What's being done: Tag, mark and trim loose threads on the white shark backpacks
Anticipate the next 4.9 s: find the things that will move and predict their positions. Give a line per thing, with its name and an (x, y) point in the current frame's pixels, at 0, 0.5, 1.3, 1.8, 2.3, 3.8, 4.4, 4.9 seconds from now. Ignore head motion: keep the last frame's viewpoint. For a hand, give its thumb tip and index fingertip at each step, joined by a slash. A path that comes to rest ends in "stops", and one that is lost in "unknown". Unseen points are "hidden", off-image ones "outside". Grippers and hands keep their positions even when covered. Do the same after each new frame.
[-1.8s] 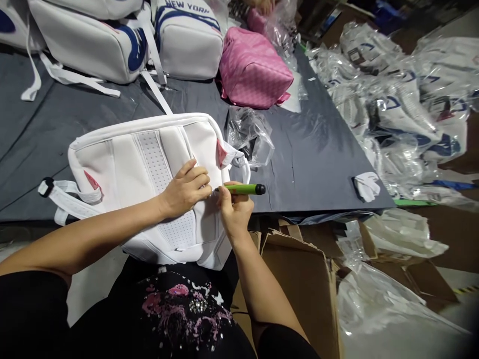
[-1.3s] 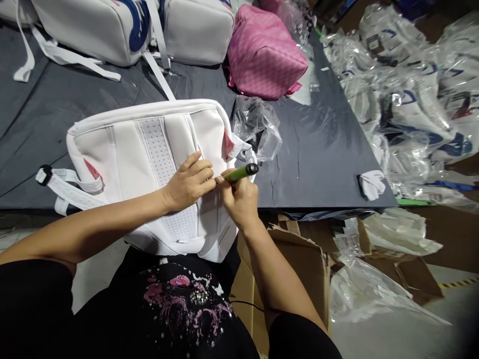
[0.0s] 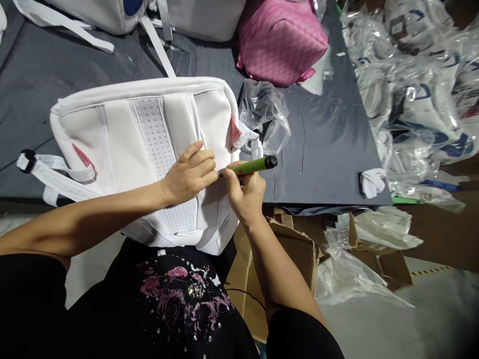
white shark backpack: (150, 158) (150, 157) (149, 164) (151, 163) (153, 165) (185, 245) (183, 219) (183, 206)
green pen-shaped tool: (249, 167) (248, 162) (250, 174) (246, 166) (245, 169) (232, 235) (206, 216) (231, 210)
left hand: (211, 174)/(212, 180) (209, 173)/(211, 180) (212, 171)/(211, 176) (210, 170)/(210, 177) (211, 169)/(210, 176) (205, 212)/(189, 199) (200, 163)/(232, 122) (196, 163)/(223, 125)
right hand: (228, 169)/(228, 170) (224, 167)/(226, 167) (229, 173)/(229, 171) (224, 169)/(223, 171) (223, 169)/(223, 170) (220, 208)/(212, 209) (194, 203)/(188, 197) (217, 190)/(224, 176)

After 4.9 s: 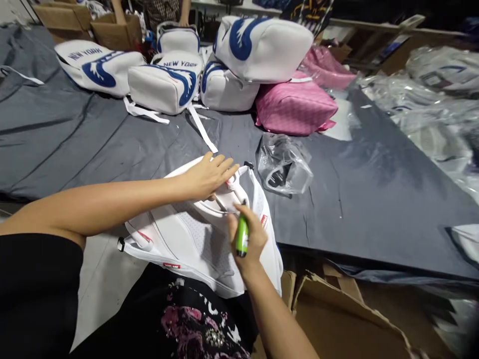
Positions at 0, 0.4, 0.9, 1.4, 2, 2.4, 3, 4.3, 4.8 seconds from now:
white shark backpack: (202, 227) (198, 219) (200, 219) (201, 215) (203, 215) (203, 215) (200, 216) (210, 222) (202, 213)
green pen-shaped tool: (242, 232) (234, 185) (234, 190) (263, 210) (235, 205) (233, 206) (232, 209) (233, 212) (228, 211)
left hand: (217, 192)/(238, 166) (217, 188)/(232, 165) (218, 188)/(239, 164) (219, 189)/(239, 164) (223, 189)/(237, 170) (223, 188)/(237, 171) (223, 186)/(234, 172) (228, 176)/(233, 172) (221, 177)/(230, 170)
right hand: (231, 213)/(236, 202) (222, 193)/(234, 173) (227, 196)/(235, 175) (246, 201)/(250, 191) (234, 210)/(219, 203) (236, 211)/(217, 206) (231, 212)/(217, 205) (228, 207)/(219, 202) unknown

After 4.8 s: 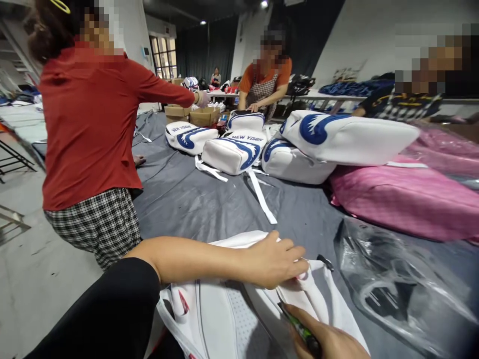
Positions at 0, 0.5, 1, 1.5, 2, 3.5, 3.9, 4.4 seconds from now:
white shark backpack: (251, 309) (251, 327) (248, 335) (265, 352) (263, 333) (253, 336) stops
green pen-shaped tool: (295, 332) (288, 326) (282, 319) (293, 336) (277, 308) (273, 298) stops
left hand: (285, 269)/(299, 265) (255, 279)/(304, 249) (260, 262)/(297, 249) (250, 262)/(285, 236) (252, 257)/(286, 236) (253, 262)/(284, 235) stops

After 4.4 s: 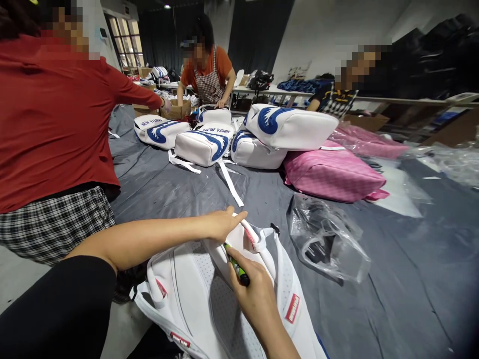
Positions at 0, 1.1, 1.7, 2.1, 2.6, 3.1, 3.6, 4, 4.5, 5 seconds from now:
white shark backpack: (223, 297) (225, 306) (221, 291) (227, 284) (225, 292) (217, 298) (240, 350) (240, 350) (226, 311) (219, 304)
green pen-shaped tool: (237, 266) (239, 270) (348, 270) (315, 254) (335, 256) (387, 292) outside outside (330, 325) (231, 267)
black card with pink print: hidden hidden hidden hidden (320, 253) (336, 259) (281, 318) (289, 322) (296, 286) (221, 258)
left hand: (223, 241)/(246, 214) (220, 239)/(245, 215) (220, 239)/(245, 214) (222, 240)/(248, 216) (222, 238)/(246, 215) (226, 235)/(244, 213) (280, 305)/(289, 311) (267, 304)/(274, 314) (222, 260)/(228, 243) (210, 262)/(219, 255)
right hand: (234, 264)/(226, 251) (231, 265)/(223, 252) (337, 267)/(337, 257) (309, 251)/(314, 258) (330, 256)/(328, 257) (350, 269)/(348, 268) outside/(297, 355) (320, 334)/(299, 327) (308, 301)/(301, 302) (234, 268)/(229, 266)

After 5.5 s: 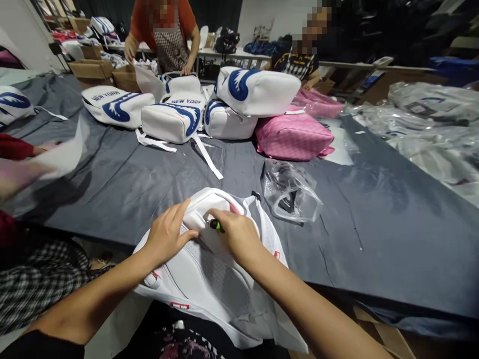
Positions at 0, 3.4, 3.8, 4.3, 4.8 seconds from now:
white shark backpack: (210, 264) (159, 195) (152, 200) (150, 192) (154, 198)
green pen-shaped tool: (216, 225) hidden (216, 242) (224, 206) (206, 202)
left hand: (198, 232)/(190, 200) (199, 252)/(200, 219) (186, 266)/(193, 243) (178, 263)/(183, 251) (181, 262)/(185, 251)

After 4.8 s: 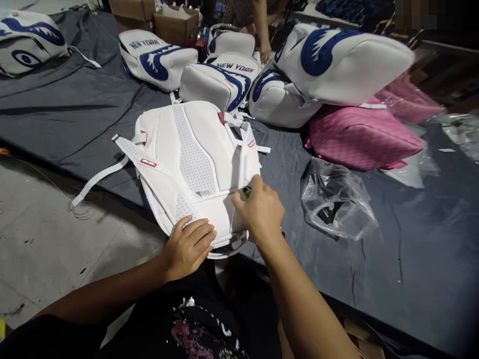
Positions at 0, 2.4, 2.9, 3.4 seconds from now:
white shark backpack: (193, 172) (182, 175) (178, 166) (210, 116)
green pen-shaped tool: (246, 189) (244, 230) (257, 205) (280, 160)
left hand: (209, 244)/(217, 234) (197, 241)/(207, 223) (170, 209)/(191, 194) (198, 145)/(211, 124)
right hand: (239, 193)/(250, 182) (239, 210)/(239, 209) unknown

